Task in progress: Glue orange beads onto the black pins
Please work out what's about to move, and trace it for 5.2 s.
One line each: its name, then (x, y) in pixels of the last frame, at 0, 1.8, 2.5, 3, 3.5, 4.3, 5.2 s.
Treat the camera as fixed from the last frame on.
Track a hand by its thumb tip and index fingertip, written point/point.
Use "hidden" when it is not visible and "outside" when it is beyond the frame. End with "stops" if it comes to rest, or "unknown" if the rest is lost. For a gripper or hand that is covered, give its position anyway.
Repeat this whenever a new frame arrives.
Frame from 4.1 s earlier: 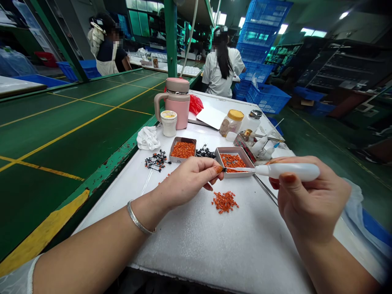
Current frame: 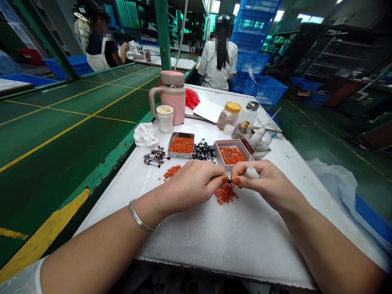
white glue bottle with thin nozzle: (251, 173) hidden (230, 147) (236, 149) (234, 150) stops
small black pin: (229, 180) hidden (212, 144) (216, 152) stops

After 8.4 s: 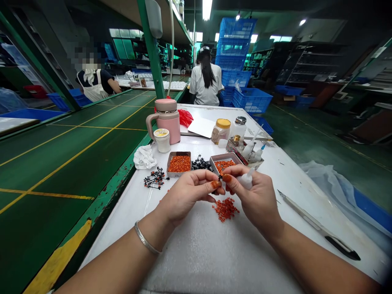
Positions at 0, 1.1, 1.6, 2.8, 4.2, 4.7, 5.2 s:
white glue bottle with thin nozzle: (246, 180) (240, 180) (244, 175) (249, 180) (244, 175) (242, 176) (239, 173)
small black pin: (220, 179) (216, 179) (213, 184) (212, 171) hidden hidden hidden
left hand: (221, 182)/(220, 182) (221, 184)/(220, 182) (215, 180)/(218, 175) (208, 172)/(209, 170) (155, 167)/(161, 167) (204, 183)/(199, 181) (203, 177)/(202, 175)
right hand: (222, 176)/(221, 177) (218, 180)/(215, 176) (223, 172)/(226, 172) (222, 178)/(221, 171) (221, 175)/(223, 169) (220, 174)/(220, 170) (220, 174)/(218, 167)

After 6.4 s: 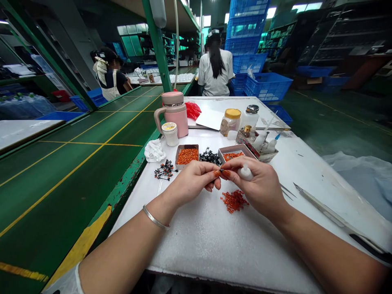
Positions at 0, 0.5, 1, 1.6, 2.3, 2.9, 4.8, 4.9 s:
white glue bottle with thin nozzle: (246, 172) (255, 160) (276, 147) stops
small black pin: (220, 170) (219, 165) (218, 161) stops
left hand: (223, 172)/(222, 185) (219, 165)/(218, 177) (214, 162)/(216, 175) (214, 163)/(211, 174) unknown
right hand: (226, 172)/(223, 169) (249, 152)/(243, 136) (263, 149)/(268, 142) (271, 150)/(263, 146) stops

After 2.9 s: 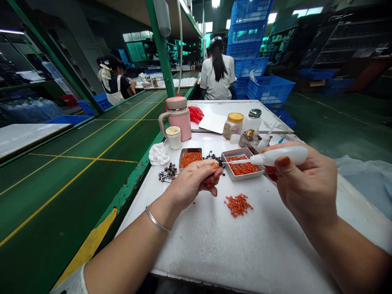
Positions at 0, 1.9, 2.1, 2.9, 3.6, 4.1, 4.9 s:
white glue bottle with thin nozzle: (281, 155) (282, 155) (282, 155) (283, 155) (282, 152) (273, 150) (230, 193)
small black pin: (222, 164) (222, 164) (222, 164) (222, 164) (222, 164) (212, 156) (189, 142)
left hand: (218, 169)/(215, 179) (219, 168)/(214, 179) (218, 169)/(213, 179) (219, 168)/(213, 179) (219, 168)/(213, 179) (210, 160)/(208, 170) (189, 147)/(188, 153)
right hand: (275, 158)/(268, 154) (274, 157)/(268, 151) (276, 157)/(268, 151) (276, 157)/(268, 151) (281, 152)/(272, 150) (256, 158)/(268, 145) (236, 196)/(229, 198)

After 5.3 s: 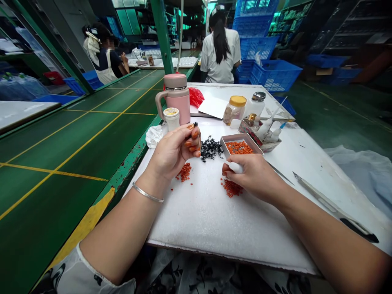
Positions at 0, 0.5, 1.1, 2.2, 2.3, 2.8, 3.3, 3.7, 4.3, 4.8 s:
white glue bottle with thin nozzle: (235, 167) (228, 174) (253, 152) (256, 153) (256, 153) (253, 156) (254, 154) (264, 151) (260, 161) (261, 162)
small black pin: (195, 124) (192, 122) (222, 148) (232, 159) (231, 159) (229, 159) (230, 159) (228, 154) stops
left hand: (195, 130)/(195, 137) (192, 128)/(192, 136) (221, 148)/(214, 162) (231, 160)/(222, 174) (231, 160)/(222, 173) (227, 161)/(220, 174) (228, 161)/(221, 174) (230, 155)/(220, 170) stops
right hand: (228, 171)/(226, 174) (227, 176)/(225, 178) (232, 159)/(233, 162) (234, 157)/(237, 163) (234, 157)/(236, 163) (234, 157)/(235, 162) (232, 155)/(236, 161) (239, 146)/(236, 154) (235, 154)/(231, 158) (236, 154)/(231, 157)

